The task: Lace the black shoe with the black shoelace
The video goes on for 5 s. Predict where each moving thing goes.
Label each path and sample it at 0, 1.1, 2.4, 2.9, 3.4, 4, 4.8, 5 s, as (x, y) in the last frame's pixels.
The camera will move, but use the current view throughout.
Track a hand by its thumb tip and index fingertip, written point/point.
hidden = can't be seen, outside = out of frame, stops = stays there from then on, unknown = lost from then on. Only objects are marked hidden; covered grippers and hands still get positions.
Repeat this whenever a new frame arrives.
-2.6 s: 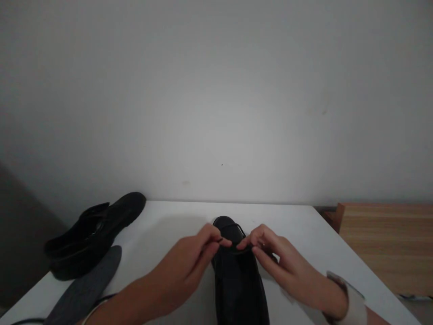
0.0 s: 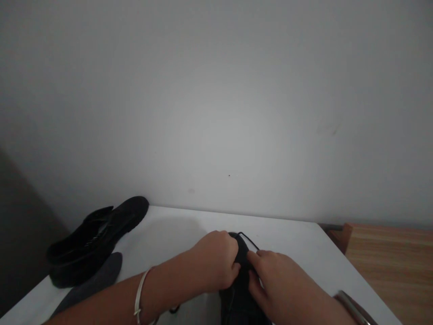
black shoelace: (244, 236) (256, 268) (283, 251) hidden hidden hidden (270, 287) (257, 266)
black shoe: (239, 289) (244, 313) (243, 292) (245, 295) (242, 290) (241, 286) stops
left hand: (236, 265)/(228, 267) (257, 230)/(247, 224) (250, 242)/(245, 243) (262, 321)/(254, 262) (258, 315)/(254, 264) unknown
right hand: (255, 274)/(247, 275) (253, 242)/(250, 238) (372, 194)/(343, 197) unknown

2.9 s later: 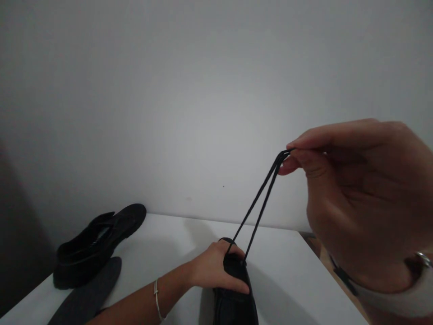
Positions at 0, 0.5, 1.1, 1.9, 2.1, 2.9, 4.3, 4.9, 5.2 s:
black shoelace: (257, 209) (274, 193) (298, 169) (250, 250) (244, 255) (238, 252) stops
left hand: (248, 298)/(243, 257) (245, 294)/(243, 259) (302, 206)/(287, 210) (176, 174)/(184, 182) (156, 191)/(162, 197) (212, 264)/(215, 271) (217, 262)/(216, 270) (213, 270)/(217, 268) (219, 265)/(226, 256)

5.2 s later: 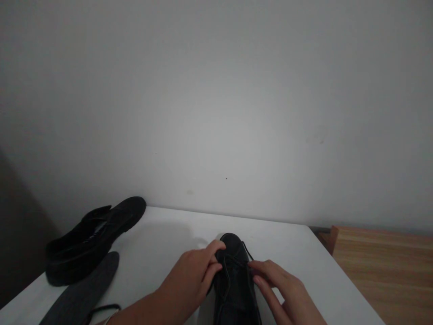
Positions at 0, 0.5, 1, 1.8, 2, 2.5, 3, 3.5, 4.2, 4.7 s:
black shoelace: (244, 252) (241, 245) (241, 248) (253, 270) (250, 271) (239, 272) (239, 270) (269, 303) (279, 301) (247, 275)
black shoe: (235, 283) (232, 309) (232, 309) (237, 298) stops
right hand: (255, 282)/(245, 269) (249, 280)/(234, 274) (250, 280)/(234, 267) (287, 240)/(286, 241) (254, 273)/(258, 272) (255, 291)/(267, 318) (260, 314)/outside (310, 264)/(295, 273) (260, 242)/(250, 239) (293, 248)/(289, 250)

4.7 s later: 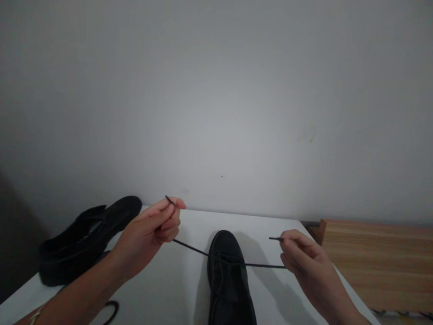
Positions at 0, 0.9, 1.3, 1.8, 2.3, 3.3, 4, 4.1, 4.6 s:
black shoelace: (240, 264) (239, 264) (239, 265) (234, 263) (237, 265) (246, 272) (229, 263) stops
left hand: (177, 205)/(184, 208) (206, 271)/(205, 280) (215, 268)/(212, 272) (211, 273)/(220, 274) (221, 279)/(224, 285) (217, 220)/(217, 230) (222, 271)/(214, 281) (223, 272)/(211, 284) (225, 276)/(215, 287)
right hand: (283, 239)/(280, 241) (259, 279)/(255, 282) (259, 280)/(256, 284) (253, 275)/(243, 274) (246, 290)/(230, 275) (284, 229)/(279, 232) (243, 281)/(253, 297) (245, 291)/(257, 301) (248, 288)/(252, 300)

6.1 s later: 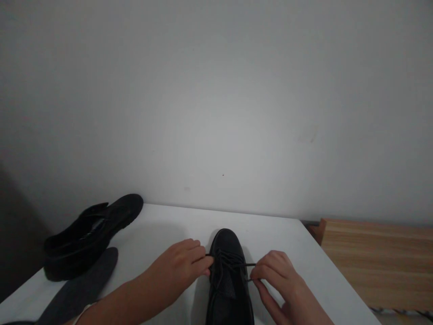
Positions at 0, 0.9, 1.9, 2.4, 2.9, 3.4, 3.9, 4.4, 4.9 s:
black shoelace: (235, 264) (233, 264) (232, 259) (238, 268) (236, 262) (248, 289) (241, 278) (236, 269) (242, 275)
left hand: (209, 268)/(212, 268) (214, 273)/(213, 277) (218, 278)/(225, 283) (234, 249)/(237, 261) (235, 271)/(237, 281) (243, 276)/(244, 287) (237, 280)/(241, 277) (223, 291)/(219, 299) (240, 281)/(241, 280)
right hand: (260, 280)/(253, 288) (255, 280)/(248, 288) (246, 286)/(230, 276) (247, 255)/(244, 262) (246, 254)/(243, 252) (236, 255)/(229, 256) (236, 268)/(230, 267) (253, 261)/(253, 268) (242, 281)/(249, 286)

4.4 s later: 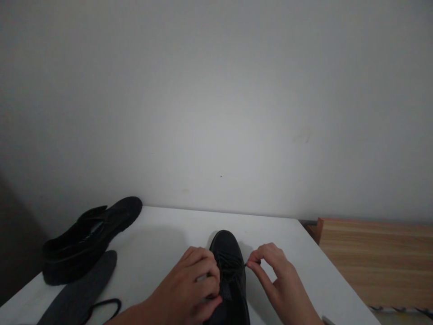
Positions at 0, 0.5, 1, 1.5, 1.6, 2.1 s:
black shoelace: (234, 268) (240, 273) (239, 267) (236, 278) (236, 265) (234, 259)
left hand: (221, 290)/(217, 297) (238, 280)/(239, 279) (236, 275)/(237, 283) (221, 286)/(232, 280) (228, 279)/(236, 286) (238, 283)/(243, 277)
right hand: (250, 260)/(251, 267) (239, 279)/(246, 283) (243, 271)/(241, 269) (242, 292)/(242, 294) (243, 271)/(236, 269) (237, 270)/(237, 278)

